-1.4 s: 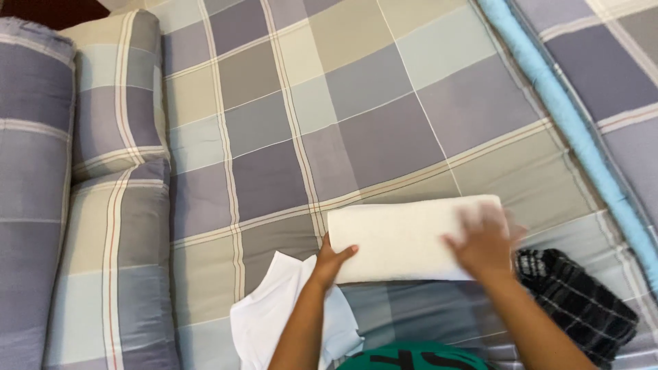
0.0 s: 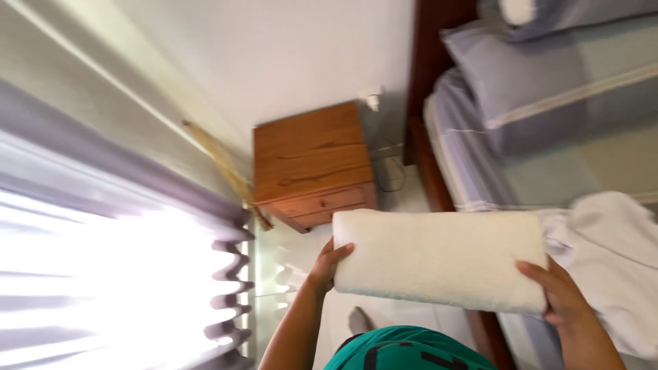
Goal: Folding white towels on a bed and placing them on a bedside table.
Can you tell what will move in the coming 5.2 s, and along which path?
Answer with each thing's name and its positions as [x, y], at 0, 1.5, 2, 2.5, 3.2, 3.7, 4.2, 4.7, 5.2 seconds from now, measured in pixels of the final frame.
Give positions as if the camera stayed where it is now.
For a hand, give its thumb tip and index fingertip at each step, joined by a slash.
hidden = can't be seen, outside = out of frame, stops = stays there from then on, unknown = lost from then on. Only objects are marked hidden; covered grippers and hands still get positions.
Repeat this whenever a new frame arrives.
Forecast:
large folded white towel: [440, 258] [299, 116] [297, 113] [280, 115] [280, 115] [280, 115] [280, 115] hidden hidden
small white face towel: [607, 262] [607, 262] [607, 262] [607, 262] [607, 262] [607, 262] [567, 242] outside outside
left hand: [352, 247]/[355, 232] [271, 143]/[266, 140] [270, 140]/[252, 140] [297, 159]/[278, 152] [371, 194]/[363, 164] [490, 232]/[491, 213] [561, 234]/[567, 212] outside outside
right hand: [523, 264]/[516, 251] [351, 129]/[354, 128] [341, 118]/[355, 121] [360, 144]/[378, 132] [441, 230]/[465, 215] [546, 323]/[566, 318] [605, 319]/[619, 312] outside outside

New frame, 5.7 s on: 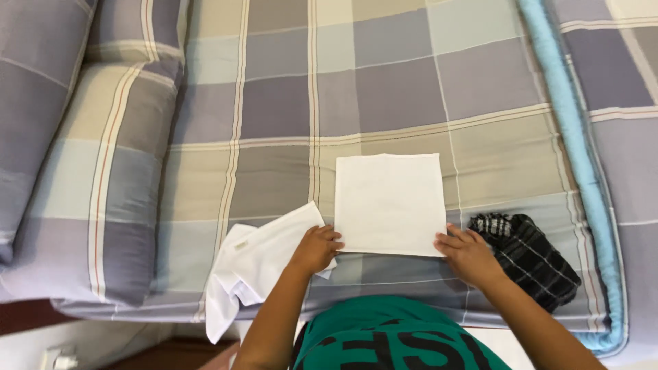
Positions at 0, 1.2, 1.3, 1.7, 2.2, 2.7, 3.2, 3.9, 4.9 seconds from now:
small white face towel: [391, 203] [388, 186] [388, 184] [385, 192] [382, 200] [391, 206] [391, 211] stops
left hand: [335, 251]/[343, 245] [357, 213]/[356, 194] [368, 226]/[372, 205] [357, 220]/[354, 196] [352, 214]/[352, 193] [348, 194]/[349, 187] [352, 233]/[355, 217] [344, 231]/[357, 213] [346, 231]/[357, 222]
right hand: [449, 255]/[436, 240] [408, 210]/[416, 191] [379, 222]/[384, 197] [428, 208]/[442, 187] [408, 211]/[419, 186] [432, 187]/[427, 181] [435, 226]/[429, 211] [431, 226]/[419, 205] [458, 228]/[440, 212]

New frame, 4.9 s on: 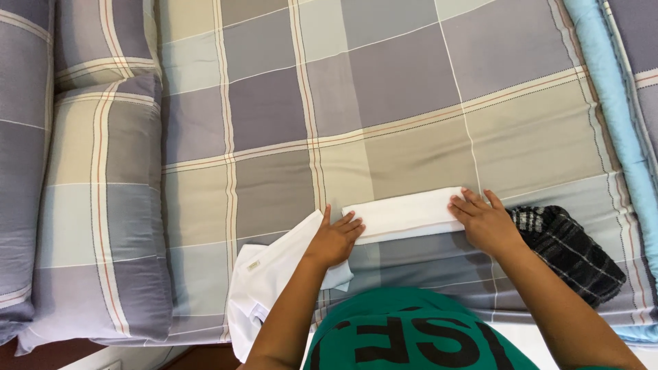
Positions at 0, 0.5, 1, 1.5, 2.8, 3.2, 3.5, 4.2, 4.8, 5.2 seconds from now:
small white face towel: [403, 215] [404, 216] [405, 225] [395, 237] outside outside outside outside outside outside
left hand: [352, 237]/[362, 226] [377, 245]/[375, 215] [381, 264]/[384, 228] [345, 256]/[353, 237] outside outside outside outside outside outside
right hand: [472, 221]/[451, 206] [391, 237]/[392, 204] [392, 256]/[391, 223] [450, 232]/[439, 219] outside outside outside outside outside outside

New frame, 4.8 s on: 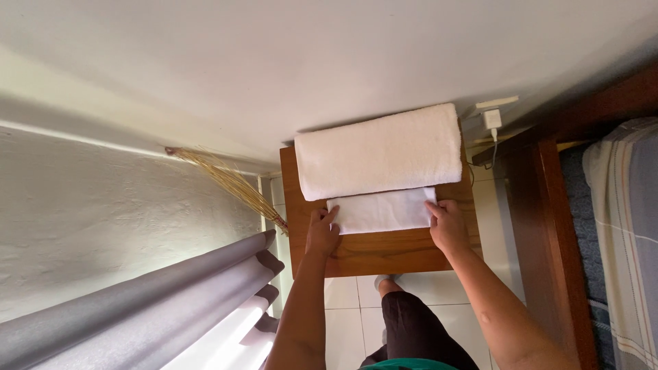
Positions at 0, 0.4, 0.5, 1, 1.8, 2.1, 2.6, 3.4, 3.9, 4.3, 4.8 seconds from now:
small white face towel: [381, 211] [390, 245] [390, 245] [390, 245] [390, 245] hidden hidden hidden hidden hidden hidden
left hand: [335, 226]/[338, 207] [372, 246]/[352, 215] [393, 268]/[374, 231] outside/[476, 325] outside outside outside unknown
right hand: [433, 214]/[426, 203] [441, 239]/[457, 211] [452, 255]/[470, 225] outside/[591, 351] outside outside outside unknown

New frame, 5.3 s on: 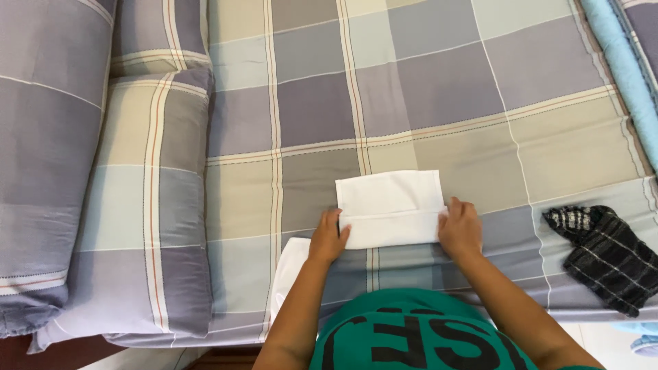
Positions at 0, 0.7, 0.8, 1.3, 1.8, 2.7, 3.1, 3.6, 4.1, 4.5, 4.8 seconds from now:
small white face towel: [391, 210] [388, 219] [387, 218] [394, 225] [392, 220] [388, 213] [390, 222] [390, 234] [388, 233] [388, 231] [386, 225]
left hand: [349, 228]/[341, 214] [376, 251]/[375, 227] [369, 249]/[369, 227] [352, 223]/[348, 215] [349, 232]/[343, 230] [355, 235]/[349, 212] [342, 209]/[333, 186] [333, 239]/[335, 232] [336, 252]/[338, 245] [349, 242]/[351, 228] [371, 247]/[368, 218]
right hand: [440, 214]/[450, 201] [410, 245]/[416, 216] [408, 246]/[411, 216] [422, 218]/[424, 210] [438, 230]/[441, 223] [415, 231]/[419, 202] [435, 196]/[418, 168] [443, 223]/[437, 218] [448, 239]/[437, 229] [420, 232]/[419, 214] [380, 252]/[380, 221]

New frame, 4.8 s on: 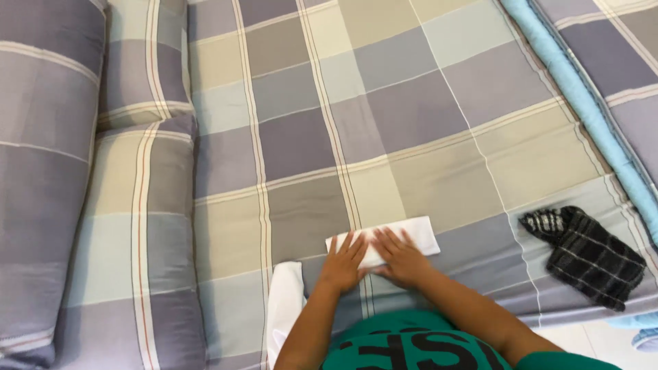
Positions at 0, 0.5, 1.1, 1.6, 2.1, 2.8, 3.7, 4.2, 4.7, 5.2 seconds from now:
small white face towel: [382, 244] [389, 250] [380, 258] [385, 257] [380, 256] [339, 339] outside outside outside outside
left hand: [369, 266]/[364, 237] [379, 259]/[371, 230] [375, 275]/[364, 244] [380, 289]/[369, 257] [334, 290]/[342, 273] outside outside outside outside outside
right hand: [379, 271]/[377, 240] [380, 265]/[382, 236] [373, 281]/[373, 248] [386, 280]/[384, 248] [431, 266]/[422, 248] [376, 282]/[380, 272] outside outside outside outside

